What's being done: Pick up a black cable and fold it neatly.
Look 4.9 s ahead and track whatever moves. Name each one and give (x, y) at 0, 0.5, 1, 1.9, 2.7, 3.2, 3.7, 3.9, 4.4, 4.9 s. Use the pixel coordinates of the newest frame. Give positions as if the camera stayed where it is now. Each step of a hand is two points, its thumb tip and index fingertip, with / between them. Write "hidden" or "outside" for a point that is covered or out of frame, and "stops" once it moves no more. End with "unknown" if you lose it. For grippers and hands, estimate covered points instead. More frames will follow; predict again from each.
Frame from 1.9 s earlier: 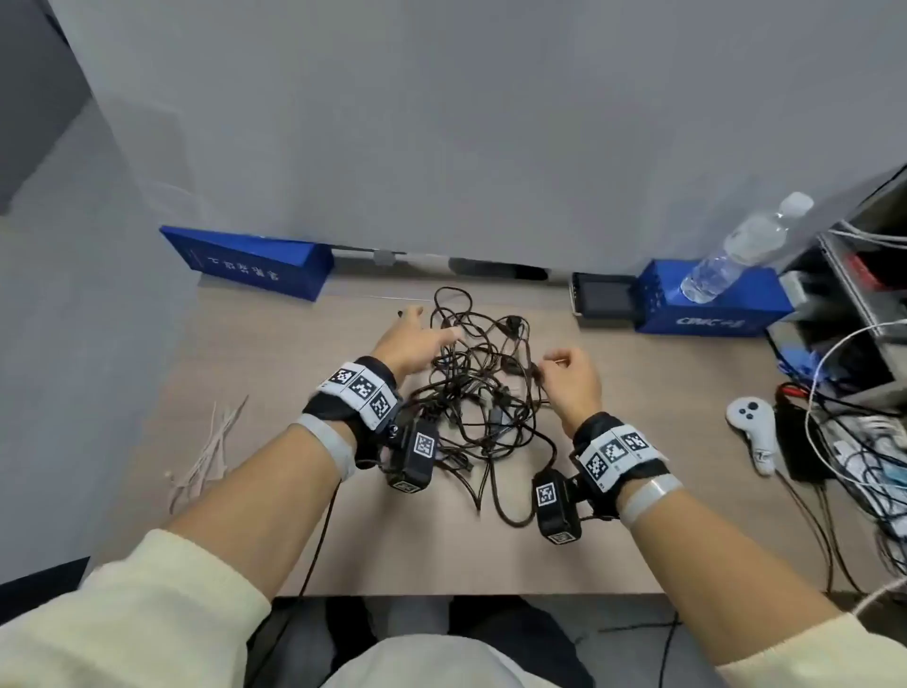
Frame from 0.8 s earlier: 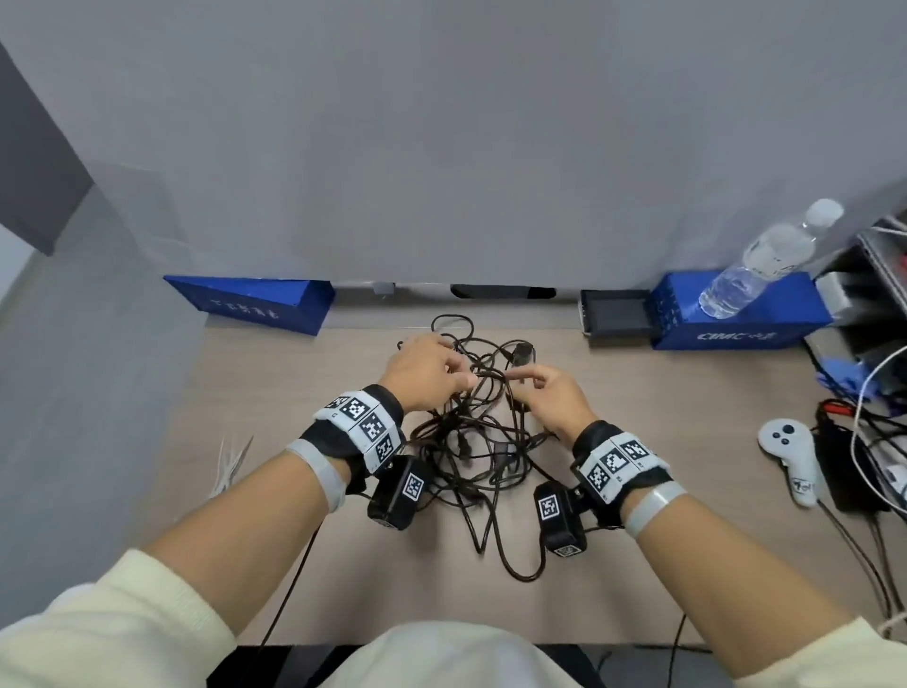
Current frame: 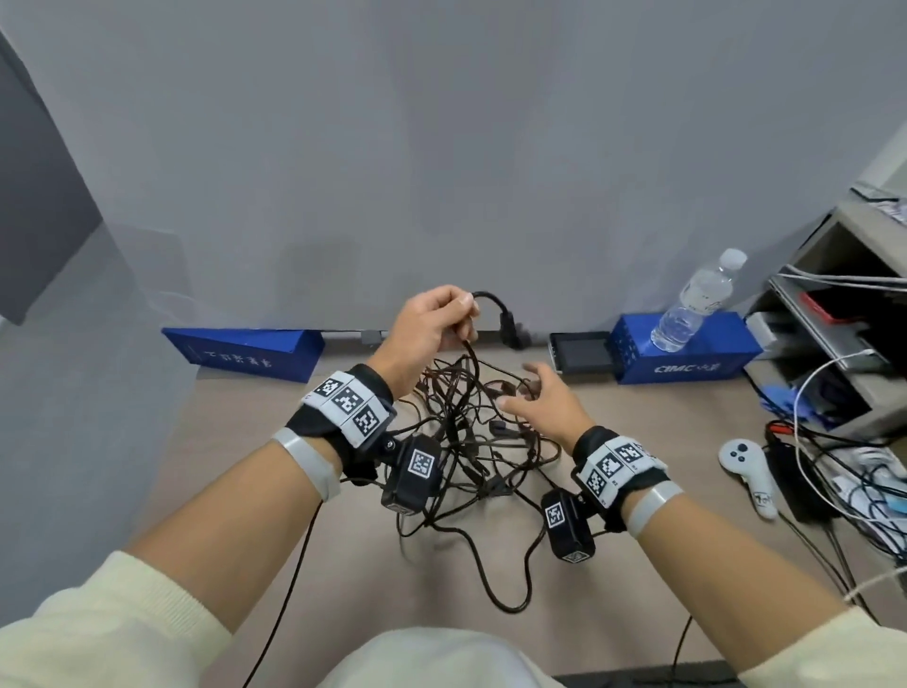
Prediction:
black power cable with plug: (472, 355) (468, 365) (418, 315) (425, 352) (409, 341) (360, 358) (404, 383) (396, 381) (390, 372) (382, 361)
tangle of black cables: (475, 437) (461, 453) (448, 458) (441, 474) stops
left hand: (466, 299)/(473, 317) (463, 307)/(469, 318) (381, 199)/(392, 210) (407, 288)/(399, 335) (412, 292)/(425, 310) (354, 292)/(357, 279) (441, 406)/(422, 409) (422, 397)/(396, 414) (410, 351)/(426, 365) (408, 339)/(418, 354)
right hand: (495, 400)/(515, 367) (453, 396)/(457, 403) (476, 452)/(488, 452) (436, 359)/(428, 348) (436, 332)/(406, 357) (404, 417)/(393, 417) (427, 368)/(446, 365) (451, 349)/(467, 354) (451, 355)/(450, 385) (414, 395)/(411, 402)

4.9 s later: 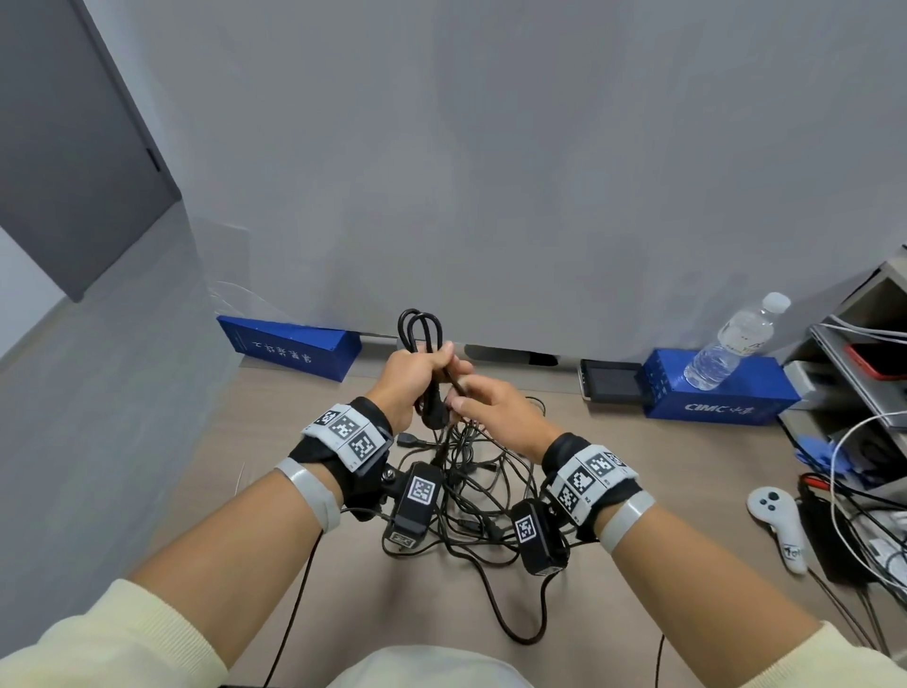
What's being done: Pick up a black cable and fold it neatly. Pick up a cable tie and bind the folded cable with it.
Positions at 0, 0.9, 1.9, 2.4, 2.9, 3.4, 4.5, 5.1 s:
black power cable with plug: (427, 363) (395, 387) (383, 468) (257, 479) (201, 475) (209, 481) (127, 579) (217, 525)
white cable tie: hidden hidden hidden hidden hidden hidden (267, 552) (325, 521)
left hand: (453, 345)/(461, 360) (428, 370)/(427, 383) (408, 480)/(407, 467) (285, 475)/(289, 479) (228, 469)/(222, 476) (239, 470)/(218, 478) (152, 543)/(150, 558) (245, 501)/(240, 513)
right hand: (453, 399)/(449, 405) (479, 443)/(483, 435) (394, 401)/(389, 395) (252, 426)/(269, 442) (224, 431)/(224, 441) (227, 431)/(228, 438) (288, 543)/(273, 549) (343, 508)/(334, 507)

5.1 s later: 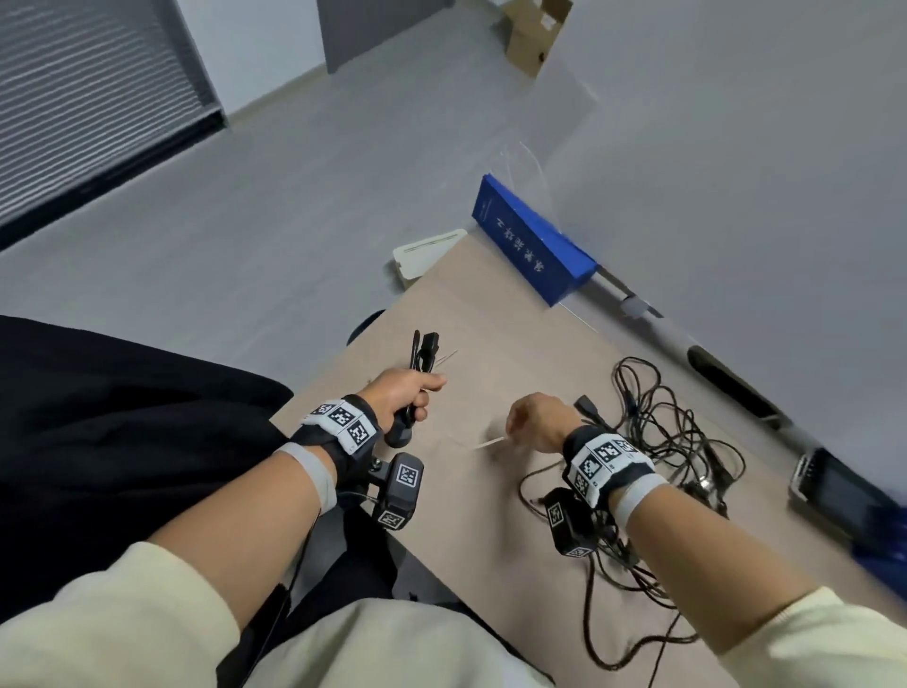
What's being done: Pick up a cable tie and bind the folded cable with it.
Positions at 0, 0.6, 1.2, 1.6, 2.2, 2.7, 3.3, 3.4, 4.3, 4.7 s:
black power cable with plug: (415, 386) (575, 401) (686, 433) (641, 417) (634, 431) (633, 440) (633, 434) (631, 432) (629, 407) (647, 391)
white cable tie: (496, 441) (619, 410) (703, 452) (714, 443) (678, 428) (675, 436) (676, 428) (676, 427) (676, 420) (688, 424)
left hand: (444, 380)/(437, 389) (606, 409)/(601, 421) (722, 473)/(718, 469) (647, 444)/(662, 448) (650, 462)/(661, 465) (636, 461)/(657, 475) (649, 470)/(661, 472) (642, 462)/(659, 467) (636, 427)/(651, 431) (658, 418)/(682, 423)
right hand: (516, 441)/(512, 437) (637, 424)/(624, 433) (699, 469)/(695, 471) (751, 456)/(743, 448) (690, 446)/(684, 408) (684, 462)/(678, 429) (685, 437)/(680, 427) (683, 432)/(681, 429) (728, 434)/(736, 453) (725, 426)/(732, 447)

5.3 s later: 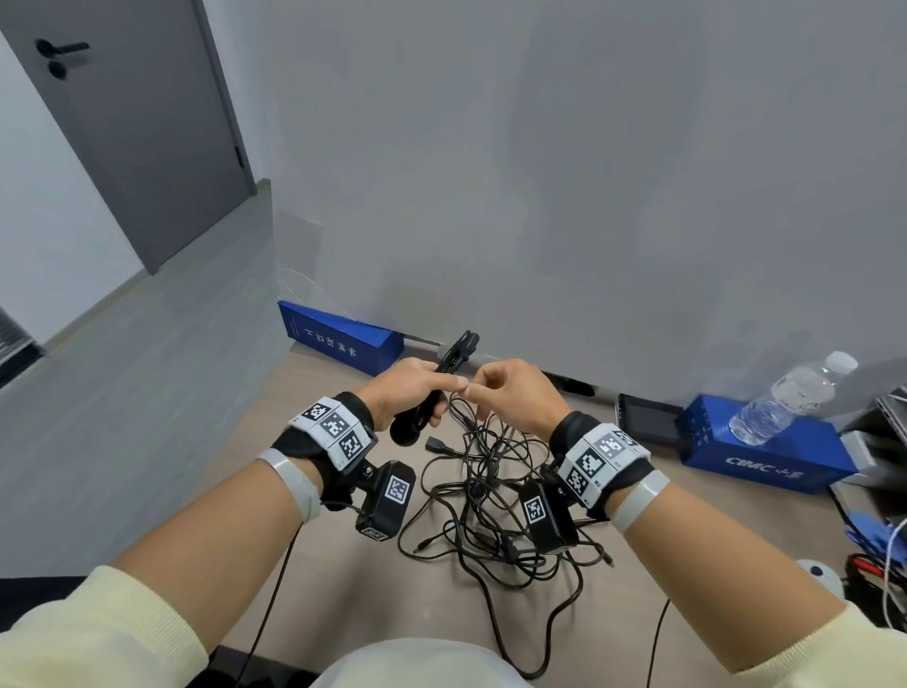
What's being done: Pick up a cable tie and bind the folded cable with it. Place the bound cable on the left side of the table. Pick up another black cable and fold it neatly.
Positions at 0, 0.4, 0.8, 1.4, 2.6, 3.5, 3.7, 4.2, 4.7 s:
black power cable with plug: (435, 387) (445, 380) (431, 404) (384, 440) (314, 382) (305, 385) stops
thick black power cable: hidden hidden hidden hidden hidden (427, 540) (425, 523) (457, 448) (434, 431)
white cable tie: (459, 384) (464, 381) (447, 405) (395, 439) (315, 386) stops
left hand: (466, 381)/(460, 392) (469, 386)/(459, 380) (448, 398)/(443, 401) (409, 440)/(397, 442) (318, 385)/(311, 381) (429, 426)/(429, 429) (432, 389)/(435, 399) (417, 368)/(431, 371) (415, 375)/(427, 394)
right hand: (462, 383)/(476, 403) (465, 376)/(486, 393) (456, 401)/(479, 417) (405, 436)/(420, 448) (430, 429)/(423, 424) (425, 434)/(428, 428) (450, 450)/(454, 437) (490, 423)/(484, 410) (446, 389)/(437, 410)

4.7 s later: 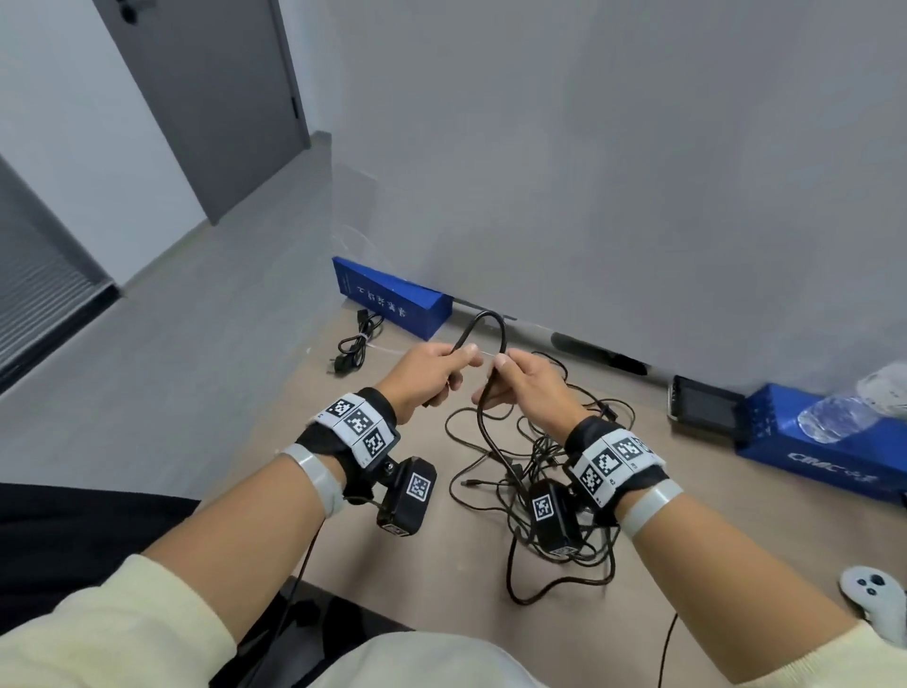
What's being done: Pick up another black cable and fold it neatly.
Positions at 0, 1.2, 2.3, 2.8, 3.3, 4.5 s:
thick black power cable: (485, 397) (473, 391) (512, 367) (492, 361) (530, 379) (468, 310)
left hand: (470, 341)/(480, 360) (492, 358)/(480, 374) (542, 359)/(543, 369) (528, 339)/(509, 352) (563, 393)/(543, 408) (506, 292)/(494, 286)
right hand: (500, 357)/(489, 377) (515, 397)/(517, 406) (503, 418)/(502, 426) (554, 409)/(552, 419) (561, 369)/(572, 377) (570, 379)/(565, 386)

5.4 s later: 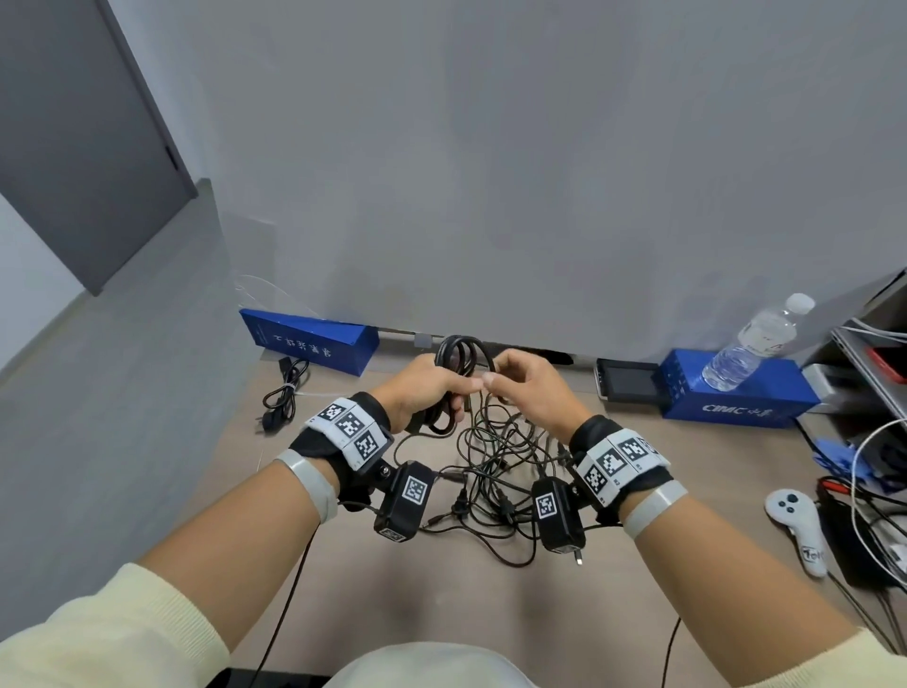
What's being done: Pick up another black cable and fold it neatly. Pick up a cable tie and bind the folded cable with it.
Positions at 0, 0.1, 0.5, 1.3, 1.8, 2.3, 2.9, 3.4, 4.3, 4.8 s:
thick black power cable: (452, 382) (446, 373) (434, 367) (375, 440) (317, 495) (275, 540) (164, 571) (128, 611) (141, 615) (165, 593)
white cable tie: hidden hidden hidden hidden hidden hidden hidden hidden (249, 539) (268, 537)
left hand: (479, 383)/(483, 384) (474, 366)/(476, 374) (467, 351)/(470, 366) (399, 463)/(409, 448) (358, 493)/(342, 492) (314, 537)/(298, 538) (206, 558)/(192, 567) (171, 583)/(159, 604) (187, 583)/(176, 607) (209, 567)/(202, 577)
right hand: (481, 377)/(489, 383) (482, 389)/(490, 403) (450, 406)/(452, 429) (394, 406)/(400, 405) (295, 430)/(327, 453) (264, 493)/(290, 504) (233, 502)/(237, 508) (212, 538)/(227, 537) (262, 530)/(247, 539) (284, 532)/(285, 524)

